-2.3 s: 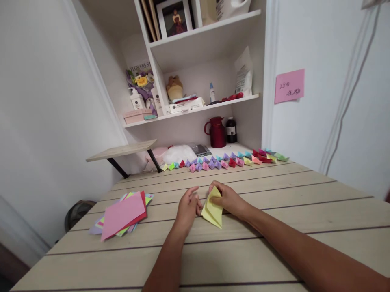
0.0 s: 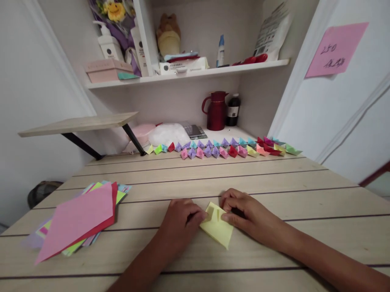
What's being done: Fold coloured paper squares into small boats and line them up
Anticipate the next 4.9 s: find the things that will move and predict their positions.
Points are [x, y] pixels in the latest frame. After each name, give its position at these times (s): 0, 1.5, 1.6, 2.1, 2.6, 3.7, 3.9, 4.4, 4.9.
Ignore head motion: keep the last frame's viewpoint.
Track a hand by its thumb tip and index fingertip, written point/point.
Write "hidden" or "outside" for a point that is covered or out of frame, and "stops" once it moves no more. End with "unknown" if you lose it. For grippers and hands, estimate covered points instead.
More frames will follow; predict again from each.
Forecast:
yellow folded paper: [217, 225] [216, 227] [218, 228] [225, 240] [227, 245] [225, 213] [226, 210] [223, 219] [225, 213]
left hand: [206, 215]/[207, 225] [195, 203]/[194, 189] [208, 215]/[203, 192] [216, 247]/[215, 223] [221, 251]/[214, 212] [213, 209]/[208, 214] [214, 211]/[211, 216] [216, 212]/[210, 220] [219, 217]/[218, 215]
right hand: [223, 215]/[230, 220] [221, 215]/[218, 209] [221, 215]/[218, 208] [219, 225]/[212, 205] [222, 227]/[228, 227] [222, 219]/[221, 210] [225, 205]/[230, 209] [222, 215]/[225, 219] [223, 213]/[228, 215]

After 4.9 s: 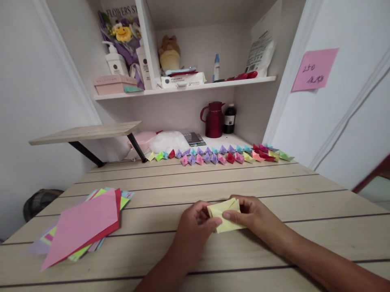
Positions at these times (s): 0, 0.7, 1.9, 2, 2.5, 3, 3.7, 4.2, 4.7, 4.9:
yellow folded paper: [225, 216] [218, 218] [219, 217] [217, 216] [216, 215] [215, 216] [216, 217] [216, 217] [212, 215] [218, 210]
left hand: [219, 220]/[218, 218] [194, 211]/[204, 203] [209, 220]/[210, 222] [208, 220]/[209, 223] [207, 223]/[212, 209] [209, 224]/[215, 226] [209, 227]/[218, 223] [220, 255]/[221, 226] [196, 222]/[193, 213] [215, 215]/[207, 207]
right hand: [224, 215]/[228, 218] [223, 219]/[220, 225] [225, 212]/[231, 219] [225, 210]/[230, 217] [222, 211]/[229, 215] [225, 213]/[220, 213] [222, 212]/[213, 211] [221, 212]/[212, 209] [222, 211]/[210, 205] [225, 206]/[213, 201]

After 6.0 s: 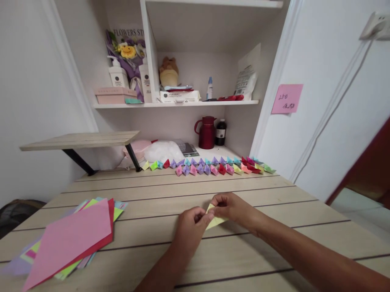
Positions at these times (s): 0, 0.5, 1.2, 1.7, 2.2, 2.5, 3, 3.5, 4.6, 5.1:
yellow folded paper: [214, 217] [186, 196] [206, 204] [206, 207] [203, 201] [204, 202] [206, 205] [209, 210] [204, 219] [204, 221]
left hand: [213, 212]/[209, 224] [186, 193]/[187, 197] [206, 212]/[206, 218] [202, 203]/[199, 209] [195, 197]/[196, 204] [195, 197]/[196, 209] [198, 201]/[199, 210] [201, 205]/[201, 210] [196, 218]/[197, 216] [191, 222]/[194, 202]
right hand: [209, 212]/[217, 213] [204, 194]/[204, 194] [206, 201]/[208, 192] [205, 202]/[212, 204] [213, 193]/[206, 185] [209, 203]/[206, 193] [206, 206]/[204, 198] [208, 208]/[213, 206] [208, 215]/[211, 215] [213, 220]/[209, 217]

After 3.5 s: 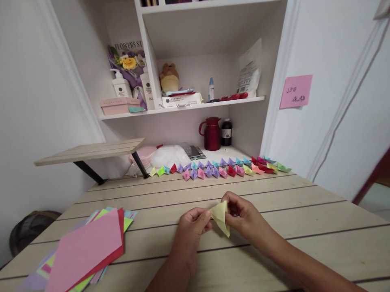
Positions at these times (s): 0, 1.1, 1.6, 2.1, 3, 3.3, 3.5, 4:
yellow folded paper: [221, 217] [216, 227] [217, 229] [214, 229] [215, 234] [216, 235] stops
left hand: [213, 212]/[212, 217] [207, 226]/[209, 224] [203, 231]/[204, 209] [216, 237]/[209, 223] [207, 220]/[210, 233] [208, 221]/[210, 239] [208, 222]/[206, 228] [202, 221]/[203, 219]
right hand: [220, 216]/[226, 213] [221, 223]/[224, 222] [227, 228]/[221, 224] [225, 228]/[221, 225] [226, 229]/[219, 228] [224, 228]/[213, 227] [224, 226]/[215, 226] [218, 226]/[217, 230]

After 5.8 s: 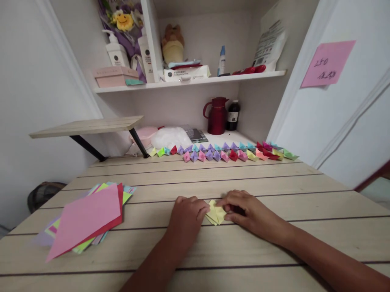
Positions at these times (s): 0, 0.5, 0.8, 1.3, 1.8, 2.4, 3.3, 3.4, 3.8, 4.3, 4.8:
yellow folded paper: [215, 213] [215, 213] [215, 213] [211, 212] [211, 213] [211, 211] [221, 208] [223, 208] [224, 210] [217, 203] [210, 198]
left hand: [209, 209]/[212, 214] [211, 214]/[211, 214] [211, 223]/[212, 213] [213, 223]/[211, 212] [207, 212]/[211, 208] [207, 216]/[200, 206] [205, 194]/[210, 207] [212, 201]/[212, 212] [215, 203]/[215, 218] [211, 197]/[208, 214] [206, 193]/[202, 211]
right hand: [225, 215]/[216, 211] [226, 218]/[216, 206] [224, 213]/[215, 209] [219, 212]/[219, 217] [219, 218]/[219, 222] [214, 213]/[212, 200] [217, 195]/[223, 205] [216, 196]/[223, 206] [216, 193]/[222, 206] [222, 187]/[219, 193] [221, 192]/[222, 195]

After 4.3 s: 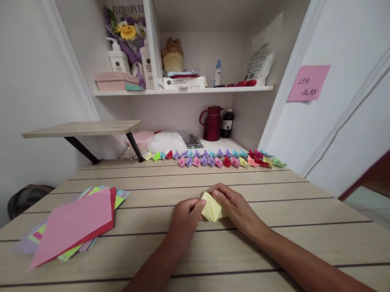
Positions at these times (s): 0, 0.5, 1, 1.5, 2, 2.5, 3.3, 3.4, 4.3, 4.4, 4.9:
yellow folded paper: [211, 208] [205, 203] [204, 200] [212, 214] [209, 221] [209, 220] [209, 218] [208, 218] [206, 219] stops
left hand: [206, 201]/[202, 219] [201, 198]/[196, 216] [200, 196]/[196, 215] [205, 208]/[200, 224] [202, 217]/[207, 217] [206, 224]/[207, 220] [200, 215]/[199, 218] [199, 215]/[198, 217] [192, 233]/[205, 217] [188, 240]/[203, 223] [183, 217]/[198, 221]
right hand: [217, 192]/[213, 198] [215, 197]/[216, 200] [214, 197]/[213, 199] [214, 206]/[213, 202] [214, 213]/[213, 217] [216, 218]/[212, 218] [209, 209]/[214, 213] [209, 210]/[215, 212] [222, 217]/[202, 212] [220, 217]/[202, 211] [212, 213]/[205, 207]

